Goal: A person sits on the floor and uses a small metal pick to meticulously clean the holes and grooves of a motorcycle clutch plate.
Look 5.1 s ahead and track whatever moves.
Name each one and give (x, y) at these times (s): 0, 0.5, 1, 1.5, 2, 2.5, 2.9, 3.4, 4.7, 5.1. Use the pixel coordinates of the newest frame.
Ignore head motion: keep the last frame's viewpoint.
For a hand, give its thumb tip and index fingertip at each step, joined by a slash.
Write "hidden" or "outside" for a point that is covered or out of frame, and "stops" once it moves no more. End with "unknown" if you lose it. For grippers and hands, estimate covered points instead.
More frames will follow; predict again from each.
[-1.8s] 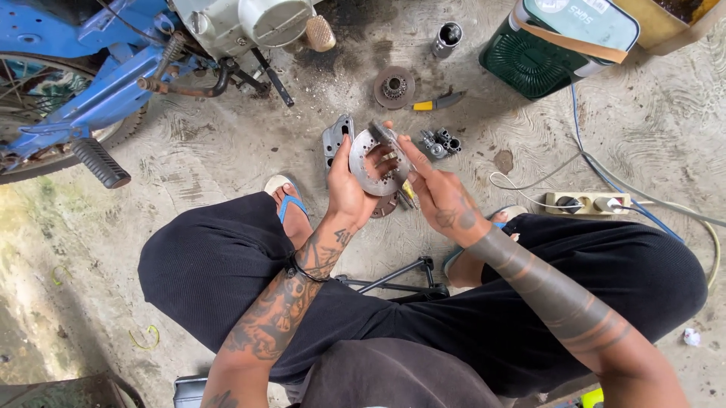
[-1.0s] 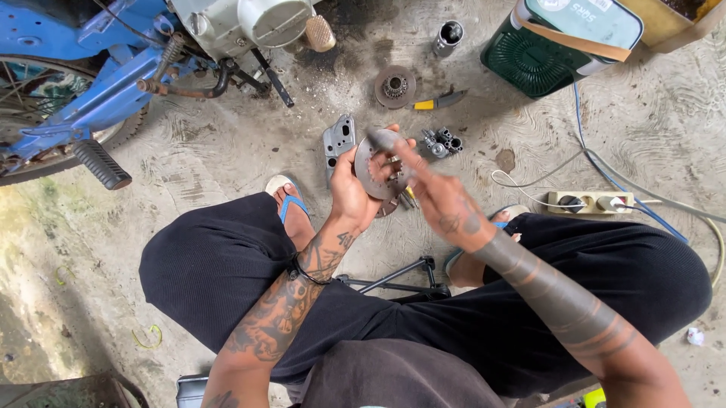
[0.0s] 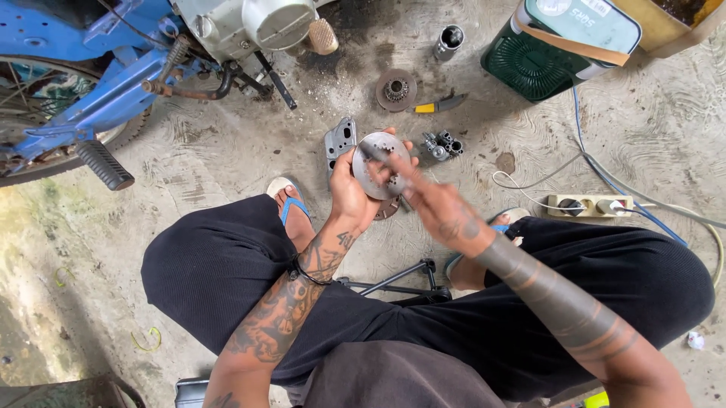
ring-shaped metal clutch plate: (381, 165) (350, 142) (370, 152) (358, 142) (363, 149) (375, 157) (354, 142) (371, 152) (381, 163) (369, 153)
small metal cleaning brush: (392, 167) (397, 164) (402, 150) (381, 182) (401, 154) (383, 159) (391, 178) (411, 142) (401, 149) (380, 185)
left hand: (352, 147)/(389, 128) (316, 126)/(351, 99) (335, 133)/(373, 111) (320, 125)/(360, 100) (327, 132)/(363, 108) (340, 137)/(382, 116) (314, 127)/(355, 101) (336, 133)/(375, 111) (350, 141)/(384, 127) (333, 136)/(372, 113)
right hand: (410, 192)/(393, 156) (419, 189)/(402, 152) (419, 176)/(407, 136) (403, 207)/(383, 176) (420, 181)/(407, 143) (400, 186)/(385, 150) (412, 201)/(393, 168) (426, 174)/(415, 134) (416, 173)/(404, 135) (403, 209)/(383, 178)

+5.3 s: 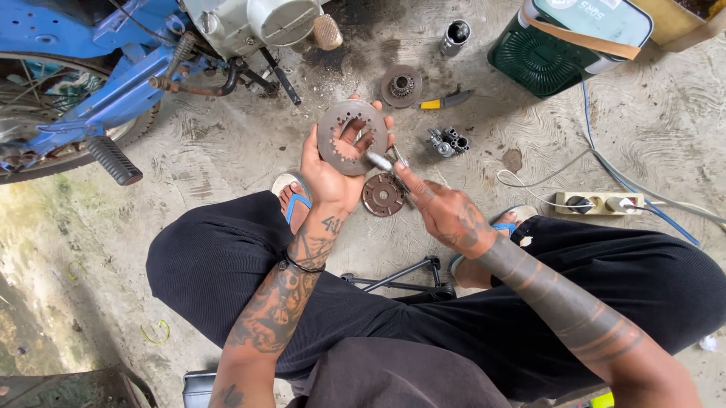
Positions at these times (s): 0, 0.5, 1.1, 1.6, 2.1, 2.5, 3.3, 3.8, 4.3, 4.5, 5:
ring-shaped metal clutch plate: (352, 137) (376, 149) (354, 137) (382, 151) (389, 156) (389, 157) (384, 162) (379, 158) (385, 156) stops
small metal cleaning brush: (396, 171) (416, 143) (387, 181) (419, 138) (400, 164) (399, 164) (396, 160) (398, 158) (408, 145) (398, 161) (402, 158)
left hand: (313, 123)/(352, 97) (341, 132)/(381, 109) (314, 124)/(355, 102) (348, 134)/(383, 114) (359, 137)/(396, 124) (357, 136)/(398, 125) (353, 149)/(380, 127) (349, 147)/(378, 121) (351, 140)/(382, 124) (354, 131)/(392, 123) (355, 130)/(391, 121)
right hand: (414, 196)/(395, 164) (430, 169)/(420, 130) (412, 204)/(388, 175) (433, 169)/(422, 127) (416, 188)/(401, 151) (415, 188)/(402, 152) (406, 190)/(396, 149) (413, 189)/(402, 149) (425, 178)/(419, 133) (412, 182)/(395, 144) (420, 175)/(401, 137)

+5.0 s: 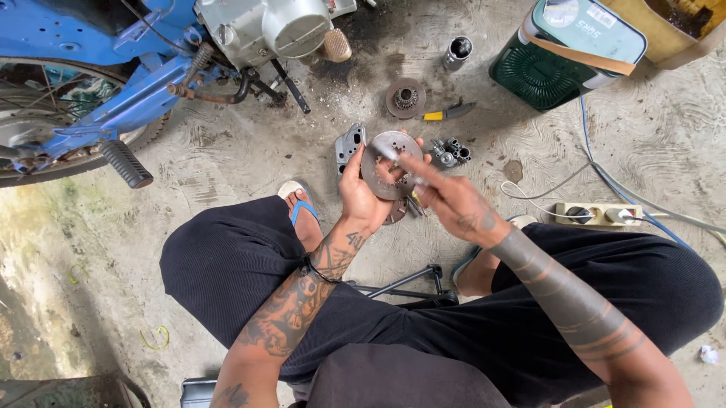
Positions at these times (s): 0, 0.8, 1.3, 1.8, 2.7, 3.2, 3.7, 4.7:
ring-shaped metal clutch plate: (391, 164) (394, 164) (355, 140) (376, 152) (374, 150) (376, 151) (374, 150) (384, 154)
small metal cleaning brush: (405, 165) (414, 154) (409, 157) (409, 153) (413, 148) (414, 150) stops
left hand: (360, 139)/(394, 130) (361, 140)/(393, 131) (316, 121)/(350, 109) (339, 130)/(366, 121) (336, 131)/(370, 121) (338, 131)/(372, 124) (337, 130)/(374, 123) (346, 136)/(385, 126)
right hand: (422, 182)/(404, 145) (431, 174)/(413, 144) (434, 180)/(413, 147) (429, 175)/(411, 141) (434, 170)/(413, 136) (434, 170)/(414, 140) (436, 175)/(418, 142) (436, 176)/(421, 141)

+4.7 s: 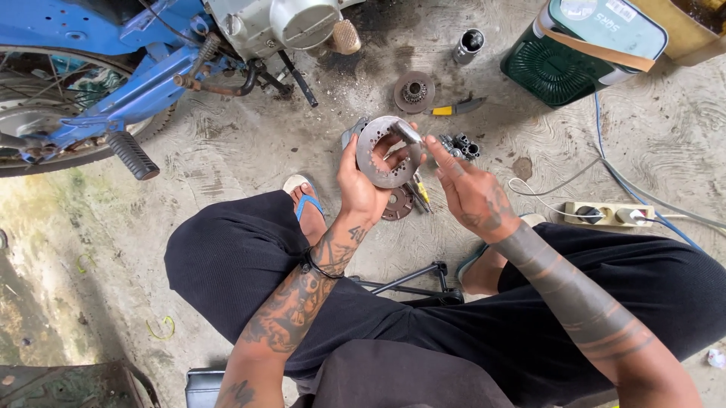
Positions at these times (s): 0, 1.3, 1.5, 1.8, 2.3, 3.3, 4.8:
ring-shaped metal clutch plate: (389, 151) (375, 143) (365, 137) (388, 153) (370, 140) (394, 152) (362, 138)
small metal cleaning brush: (424, 145) (392, 181) (413, 158) (412, 147) (421, 145) (399, 166) (390, 178)
left hand: (351, 132)/(390, 122) (333, 122)/(379, 122) (326, 119)/(365, 110) (352, 131)/(386, 123) (328, 123)/(364, 112) (359, 130)/(395, 122) (321, 123)/(357, 112)
right hand: (441, 174)/(427, 138) (415, 200)/(393, 173) (433, 179)/(419, 149) (430, 170)/(417, 137) (437, 171)/(423, 135) (418, 187)/(399, 156) (408, 201)/(392, 170)

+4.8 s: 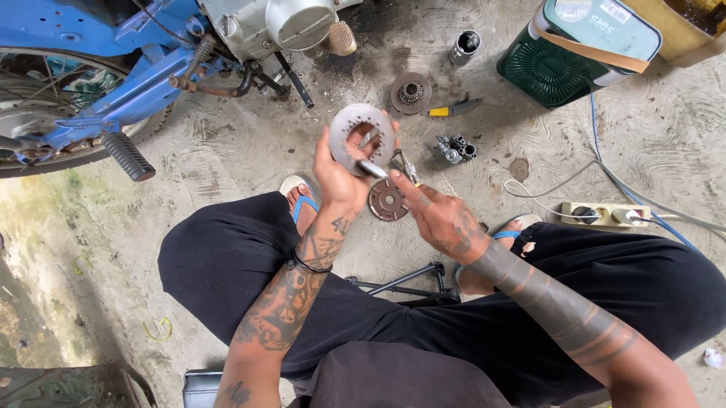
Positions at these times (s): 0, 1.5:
small metal cleaning brush: (389, 179) (404, 171)
right hand: (407, 202)/(391, 171) (423, 192)/(411, 160)

